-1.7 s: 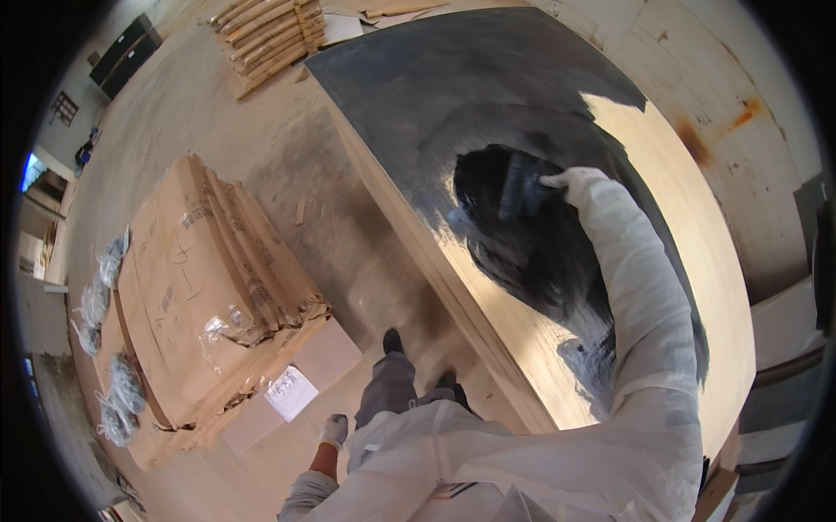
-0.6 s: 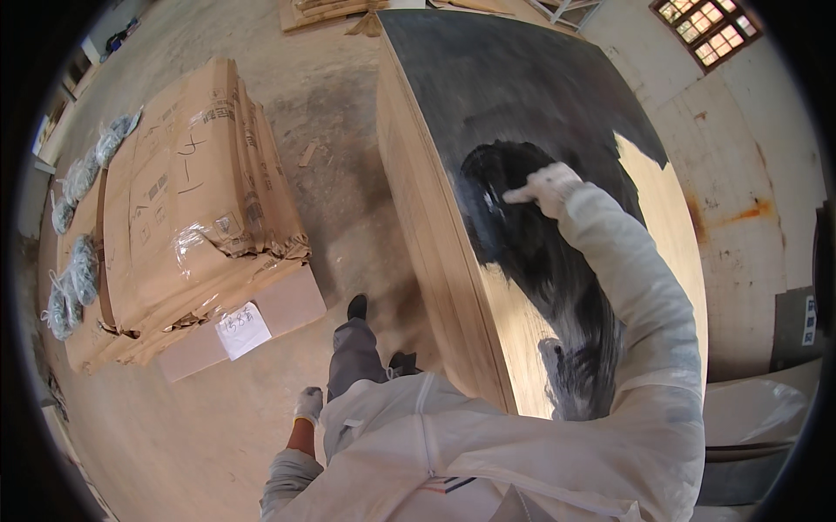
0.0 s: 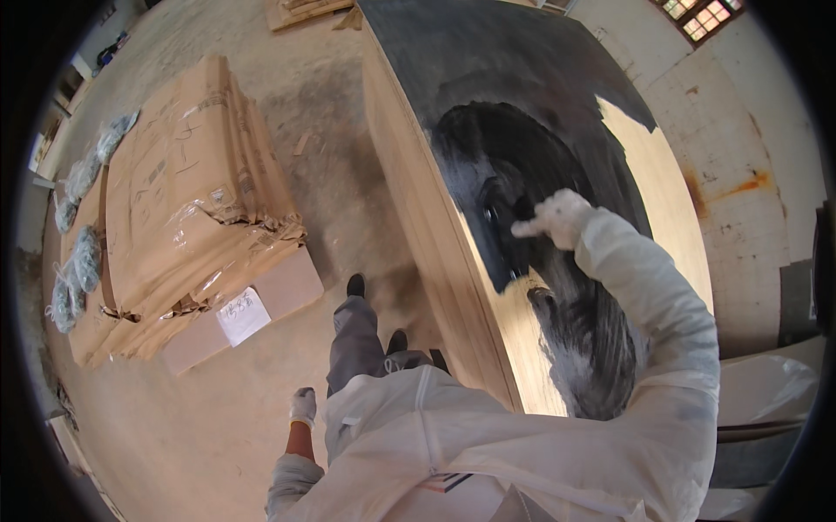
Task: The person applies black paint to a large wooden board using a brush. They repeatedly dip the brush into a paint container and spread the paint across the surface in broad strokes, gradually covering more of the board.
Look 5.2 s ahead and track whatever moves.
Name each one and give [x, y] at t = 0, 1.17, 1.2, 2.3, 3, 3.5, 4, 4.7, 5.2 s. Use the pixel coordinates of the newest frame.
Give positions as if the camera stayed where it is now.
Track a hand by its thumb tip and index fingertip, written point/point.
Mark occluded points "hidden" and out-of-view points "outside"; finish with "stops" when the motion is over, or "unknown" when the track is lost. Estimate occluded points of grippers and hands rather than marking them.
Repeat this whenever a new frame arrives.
wide black paint brush: [499, 240] [533, 299] [542, 284] [517, 296] [522, 276] [539, 296] [520, 283] [544, 381] [543, 400]
left hand: [312, 389]/[313, 388] [321, 418]/[321, 415] [323, 421]/[323, 418] [324, 432]/[325, 429] [324, 435]/[325, 431] [330, 450]/[332, 448] [324, 428]/[325, 425] [327, 439]/[329, 438] [331, 438]/[333, 435]
right hand: [552, 227]/[522, 231] [589, 295]/[561, 288] [590, 286]/[566, 276] [574, 292]/[541, 285] [559, 280]/[566, 264] [587, 298]/[568, 288] [574, 286]/[553, 269] [598, 377]/[568, 372] [592, 402]/[564, 396]

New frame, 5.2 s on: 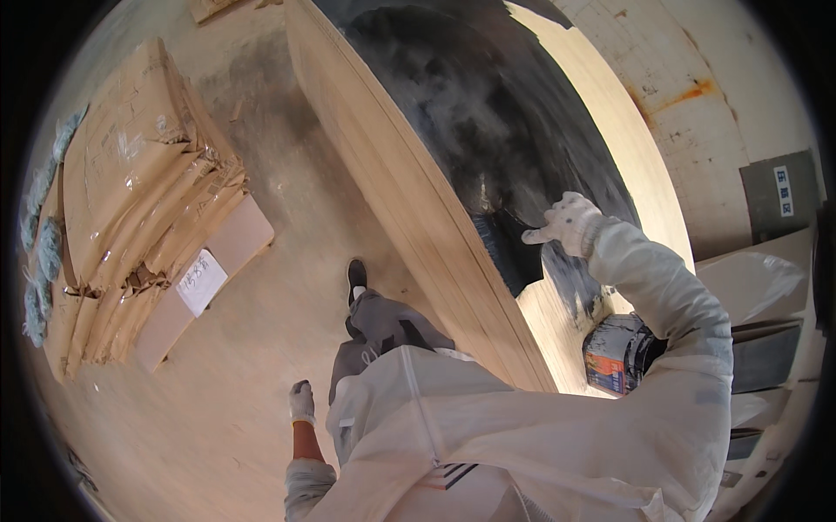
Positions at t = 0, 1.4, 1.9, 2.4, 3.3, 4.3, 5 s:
wide black paint brush: [507, 248] [523, 232] [498, 206] [532, 240] [507, 252] [528, 280] [543, 293]
left hand: [305, 381]/[308, 379] [342, 416]/[344, 413] [348, 412]/[348, 409] [321, 314]/[321, 310] [462, 291]/[480, 257] [510, 299]/[505, 276] [529, 291]/[522, 274]
right hand: [562, 236]/[529, 240] [563, 218]/[544, 215] [549, 200]/[520, 194] [559, 227]/[550, 217] [471, 269]/[489, 249] [531, 422]/[522, 407] [528, 421]/[520, 406]

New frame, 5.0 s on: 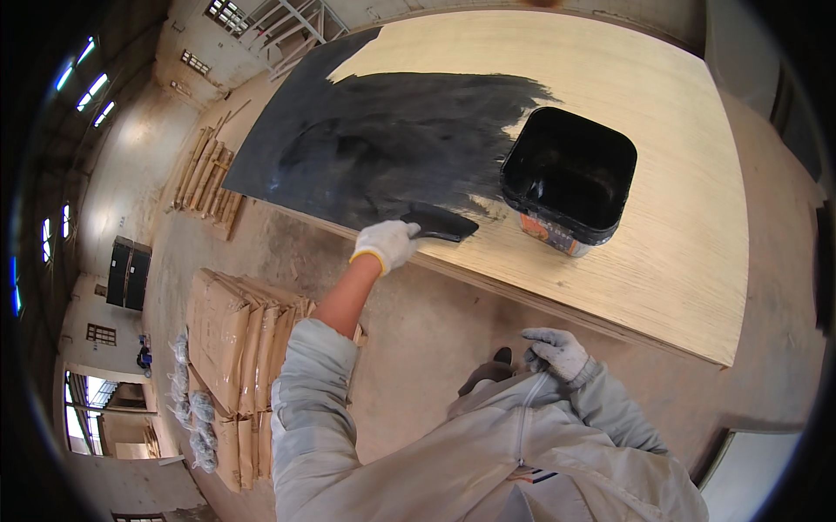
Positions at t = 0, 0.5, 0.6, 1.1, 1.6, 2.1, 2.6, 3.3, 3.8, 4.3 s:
wide black paint brush: [439, 226] [422, 251] [410, 242] [416, 238] [412, 253] [425, 263] [393, 256] [439, 274] [446, 283] [447, 233]
left hand: [408, 237]/[409, 229] [398, 273]/[398, 265] [388, 262]/[388, 257] [390, 246]/[392, 242] [386, 271]/[388, 262] [396, 280]/[398, 268] [370, 281]/[368, 264] [417, 298]/[415, 283] [419, 313]/[415, 295] [429, 255]/[424, 248]
right hand: [536, 343]/[525, 332] [560, 345]/[552, 333] [568, 349]/[561, 337] [569, 344]/[561, 333] [578, 346]/[571, 336] [585, 340]/[578, 331] [585, 344]/[577, 335] [588, 350]/[581, 341] [585, 343]/[579, 335] [579, 343]/[571, 336]

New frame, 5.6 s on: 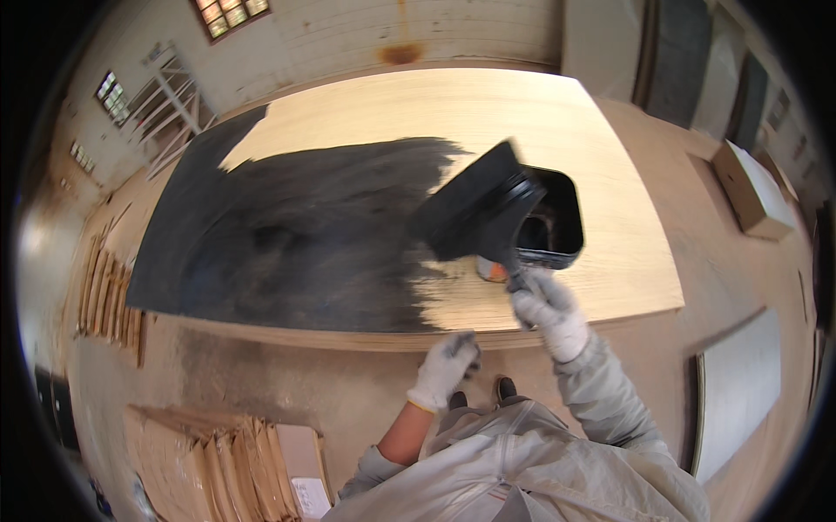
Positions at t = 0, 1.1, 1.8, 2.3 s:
wide black paint brush: [481, 213] [587, 200] [609, 158] [609, 114]
square black paint bucket: [538, 226] [572, 205] [609, 154] [598, 128]
left hand: [473, 347]/[474, 336] [537, 217]/[528, 217] [595, 156]/[592, 158] [579, 132]/[573, 133]
right hand: [517, 297]/[511, 285] [601, 187]/[592, 182] [621, 154]/[615, 152] [623, 112]/[615, 110]

